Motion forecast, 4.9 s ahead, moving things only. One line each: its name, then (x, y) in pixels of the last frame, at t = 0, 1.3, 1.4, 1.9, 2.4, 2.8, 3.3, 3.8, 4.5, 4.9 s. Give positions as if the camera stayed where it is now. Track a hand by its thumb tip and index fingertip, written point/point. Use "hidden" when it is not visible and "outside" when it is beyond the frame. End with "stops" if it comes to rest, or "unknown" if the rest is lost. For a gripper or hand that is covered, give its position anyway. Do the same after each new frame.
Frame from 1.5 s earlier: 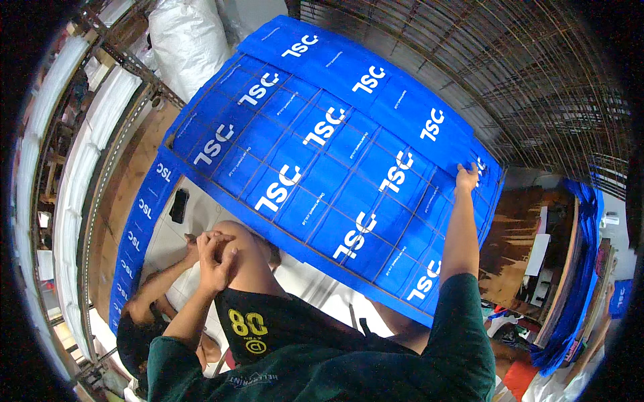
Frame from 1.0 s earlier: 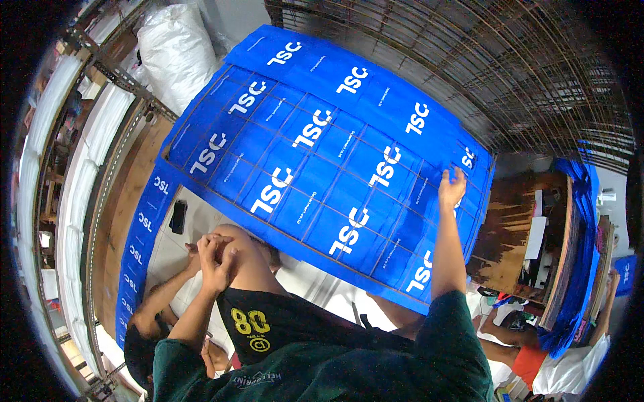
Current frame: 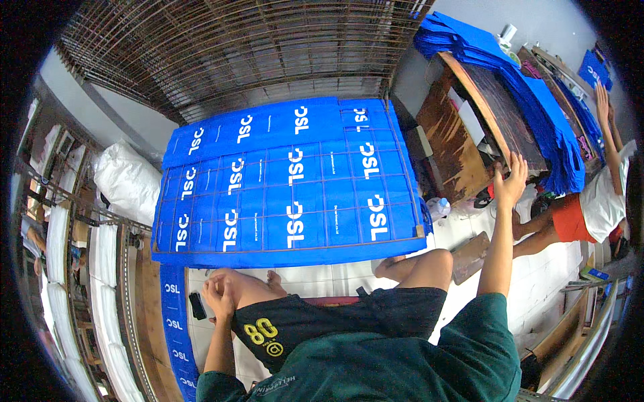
blue tote bag with white DSL logo: hidden (555, 113) (551, 114) (548, 120) (537, 110) (406, 162) (364, 108) (361, 121) stops
right hand: (503, 167)/(515, 153) (561, 141)/(569, 153) (561, 143)/(568, 152) (565, 155)/(580, 166) (564, 101)/(557, 56) (451, 174)/(404, 144) (420, 125)/(418, 107) (406, 128)/(405, 117) (412, 131)/(417, 123) (412, 130)/(419, 125)

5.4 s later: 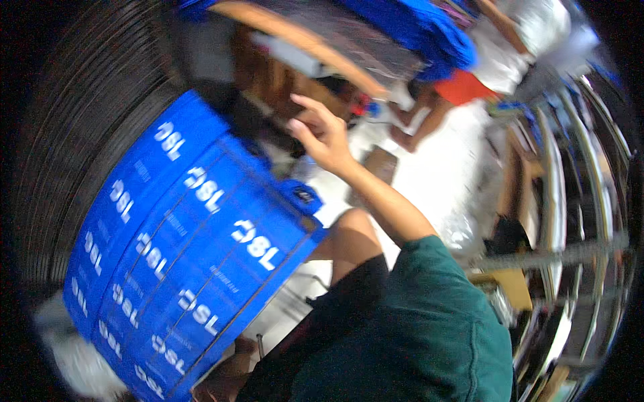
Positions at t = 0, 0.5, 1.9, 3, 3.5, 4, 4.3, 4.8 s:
blue tote bag with white DSL logo: hidden hidden (276, 139) (53, 300) (98, 327) (109, 329) stops
left hand: (210, 386)/(196, 388) (301, 355)/(286, 346) (342, 381)/(328, 331) unknown
right hand: (297, 124)/(298, 99) (457, 43)/(425, 41) (370, 111)/(389, 26) (125, 302)/(119, 298) (118, 288)/(116, 277) (131, 287)/(130, 265) stops

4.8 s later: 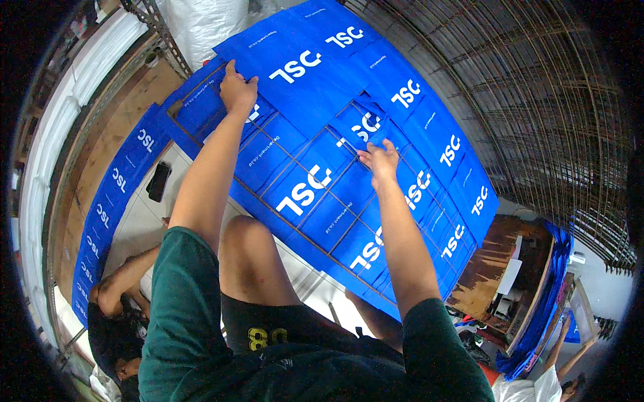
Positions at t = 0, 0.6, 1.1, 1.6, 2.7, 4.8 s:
left hand: (257, 78)/(233, 61) (268, 204)/(249, 177) (308, 252)/(301, 232) (287, 237)/(277, 216) (255, 230)/(248, 208) (441, 369)/(441, 352)
right hand: (369, 143)/(382, 141) (415, 244)/(424, 238) (415, 266)/(424, 256) (393, 272)/(402, 253) outside (565, 363)/(577, 347)

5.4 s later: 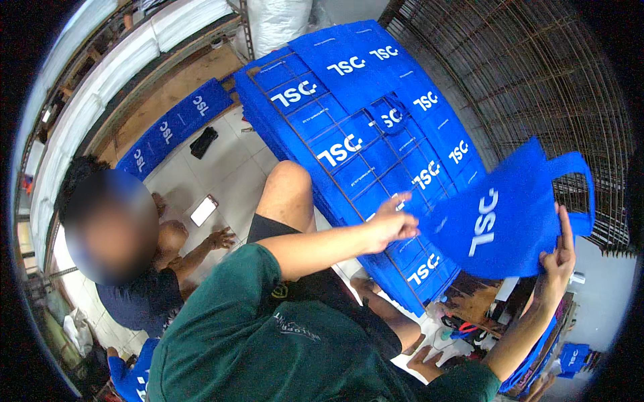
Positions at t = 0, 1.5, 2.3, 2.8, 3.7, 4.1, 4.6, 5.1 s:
blue tote bag with white DSL logo: (493, 219) (499, 278) (494, 281) (493, 280) (511, 201) (435, 95) (386, 114) (389, 113)
left hand: (417, 217)/(410, 195) (401, 117)/(397, 110) (402, 121)/(396, 112) (399, 116)/(396, 113) (383, 227)/(395, 237) (391, 89)/(396, 104) (354, 117)/(338, 105) (351, 117)/(325, 93)
right hand: (549, 249)/(563, 208) (532, 322)/(551, 305) (527, 321)/(548, 306) (526, 323)/(546, 308) (532, 196)/(547, 176) (492, 148)/(519, 134) (414, 169)/(429, 164) (428, 182)/(440, 181)

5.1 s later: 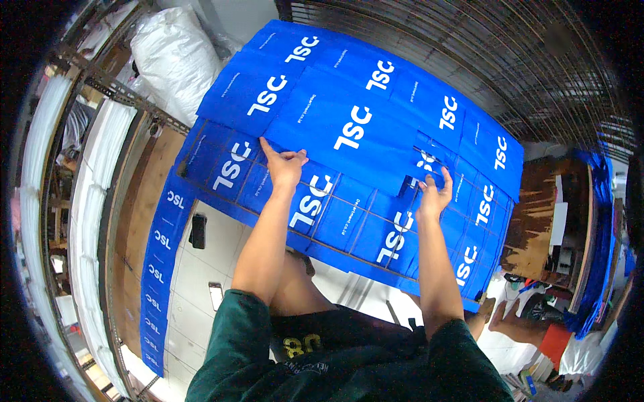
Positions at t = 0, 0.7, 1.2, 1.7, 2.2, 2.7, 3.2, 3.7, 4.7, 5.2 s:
blue tote bag with white DSL logo: hidden (618, 249) (612, 251) (613, 267) (564, 320) (554, 233) (430, 165) (422, 165) (432, 168) (432, 168)
left hand: (303, 153)/(263, 143) (288, 148)/(248, 138) (286, 194)/(246, 172) (477, 251)/(478, 213) (561, 265)/(541, 259) (483, 196)/(487, 177) (368, 167)/(368, 153) (357, 171)/(356, 159) (321, 204)/(311, 181) (421, 276)/(421, 252)
right hand: (428, 176)/(441, 167) (502, 226)/(514, 219) (603, 285)/(608, 286) (614, 292)/(619, 286) unknown

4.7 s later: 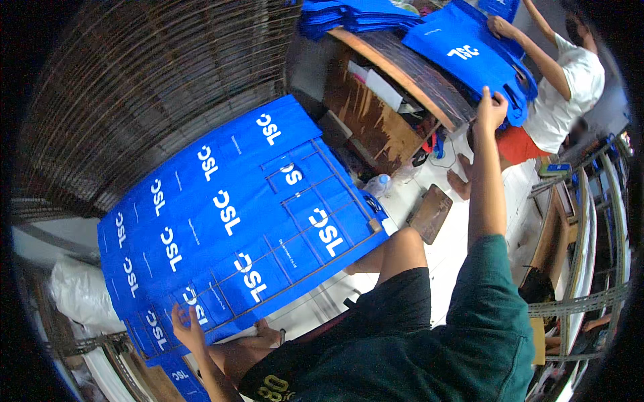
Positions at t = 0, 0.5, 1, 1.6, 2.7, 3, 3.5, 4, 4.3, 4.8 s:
blue tote bag with white DSL logo: (461, 50) (462, 50) (402, 93) (288, 188) (281, 180) (283, 179) stops
left hand: (191, 309)/(176, 304) (257, 294)/(241, 281) (307, 262)/(375, 242) (218, 230)/(212, 215) (267, 230)/(256, 224) (282, 271)/(268, 264) (313, 319)/(298, 308) (321, 324)/(312, 327) stops
right hand: (477, 87)/(488, 94) (495, 68)/(498, 60) unknown

